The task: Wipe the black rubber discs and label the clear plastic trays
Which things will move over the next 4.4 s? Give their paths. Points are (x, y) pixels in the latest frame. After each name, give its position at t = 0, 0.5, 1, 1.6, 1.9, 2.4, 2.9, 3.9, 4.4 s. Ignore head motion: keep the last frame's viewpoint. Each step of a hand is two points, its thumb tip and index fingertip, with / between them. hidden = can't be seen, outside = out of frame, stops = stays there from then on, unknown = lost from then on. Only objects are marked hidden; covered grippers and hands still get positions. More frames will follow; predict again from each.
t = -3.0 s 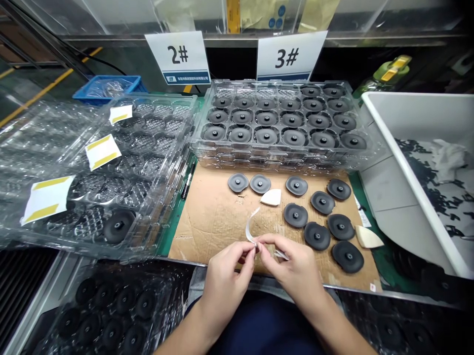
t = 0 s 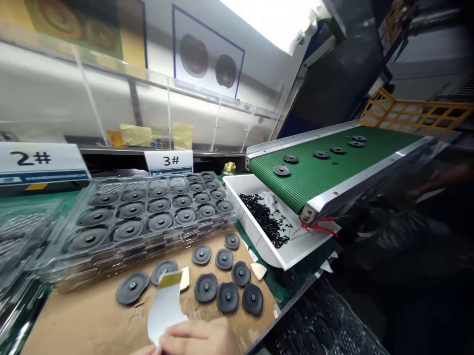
small grey-white wiping cloth: hidden hidden outside outside outside outside outside (179, 328) hidden

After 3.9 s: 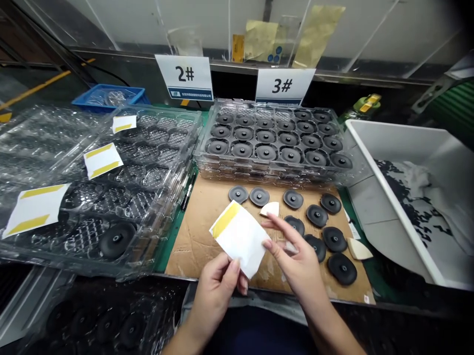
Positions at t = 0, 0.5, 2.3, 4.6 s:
white paper label with yellow tape: (241, 239) (219, 238) outside hidden
left hand: (239, 259)/(244, 280) (236, 263)/(244, 269) outside unknown
right hand: (268, 243)/(266, 223) (253, 267)/(243, 258) (236, 351)/(243, 352) unknown

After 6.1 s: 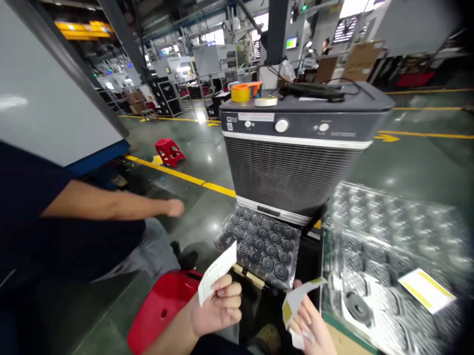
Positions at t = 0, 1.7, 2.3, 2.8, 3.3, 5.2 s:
white paper label with yellow tape: (217, 271) (98, 208) hidden hidden (231, 101) (337, 73)
white paper label with yellow tape: (300, 298) (137, 193) (181, 148) (211, 123) (241, 100) (338, 69)
left hand: (229, 280)/(215, 291) (106, 205)/(101, 211) unknown
right hand: (299, 290)/(298, 296) (142, 194)/(146, 200) (186, 152)/(188, 156) (212, 126)/(213, 130) (243, 99)/(243, 104) (338, 72)/(337, 75)

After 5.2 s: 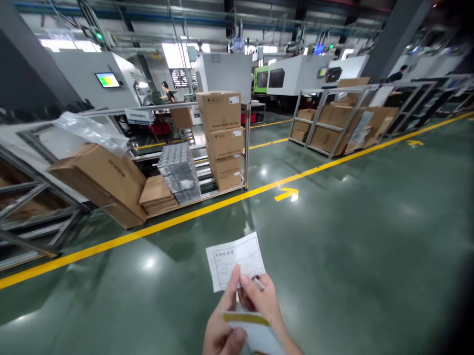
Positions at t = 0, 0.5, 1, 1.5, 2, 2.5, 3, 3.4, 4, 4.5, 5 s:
white paper label with yellow tape: (253, 331) (239, 164) (228, 140) (238, 127) (236, 115) (236, 113) (235, 114) (235, 114) (235, 113) (232, 116) (228, 107)
white paper label with yellow tape: (236, 261) (235, 148) (222, 129) (232, 118) (233, 107) stops
small grey-white wiping cloth: (258, 284) (251, 158) (240, 123) (244, 118) (242, 109) hidden hidden hidden hidden hidden (240, 114)
left hand: (243, 330)/(259, 315) (234, 163)/(239, 163) (225, 139)/(228, 142) (234, 127)/(236, 128) (233, 115)/(234, 118) (233, 113)/(234, 116) (233, 113)/(234, 116) (233, 113)/(235, 116) (233, 113)/(235, 113) (230, 116)/(231, 116) (226, 105)/(227, 104)
right hand: (244, 273)/(240, 268) (244, 156)/(248, 153) (234, 122)/(234, 122) (239, 117)/(240, 119) (238, 108)/(239, 111) (238, 106)/(238, 109) (237, 107)/(238, 109) (238, 106)/(238, 109) (237, 107)/(238, 109) (239, 109)/(241, 111) (238, 108)/(236, 110)

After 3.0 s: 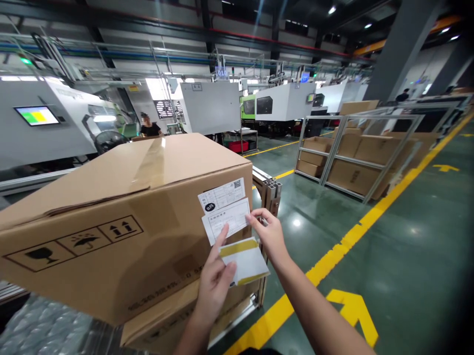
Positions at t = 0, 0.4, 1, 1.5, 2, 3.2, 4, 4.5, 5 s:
white paper label with yellow tape: (244, 261) (243, 259) (243, 254) (227, 260) (207, 243) outside outside (277, 326) (251, 346)
small grey-white wiping cloth: hidden hidden hidden hidden (265, 252) (365, 342) (328, 352) outside outside
left hand: (233, 263)/(241, 275) (233, 261)/(241, 273) (233, 258)/(243, 252) (217, 266)/(222, 256) (195, 238)/(202, 221) outside outside (266, 329)/(269, 329) (246, 331)/(246, 325)
right hand: (248, 217)/(250, 219) (248, 215)/(249, 218) (246, 215)/(250, 220) (253, 219)/(261, 226) (249, 222)/(240, 221) (345, 350)/(340, 347) outside/(304, 352) (283, 314)/(269, 307) (250, 340)/(247, 348)

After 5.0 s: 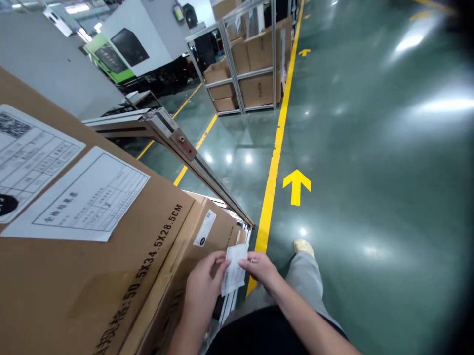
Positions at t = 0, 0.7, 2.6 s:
white paper label with yellow tape: (235, 268) (219, 236) (216, 236)
left hand: (228, 262)/(228, 257) (226, 274)/(223, 260) (233, 229)/(221, 213)
right hand: (238, 262)/(242, 266) (221, 232)/(217, 237) (229, 242)/(228, 244)

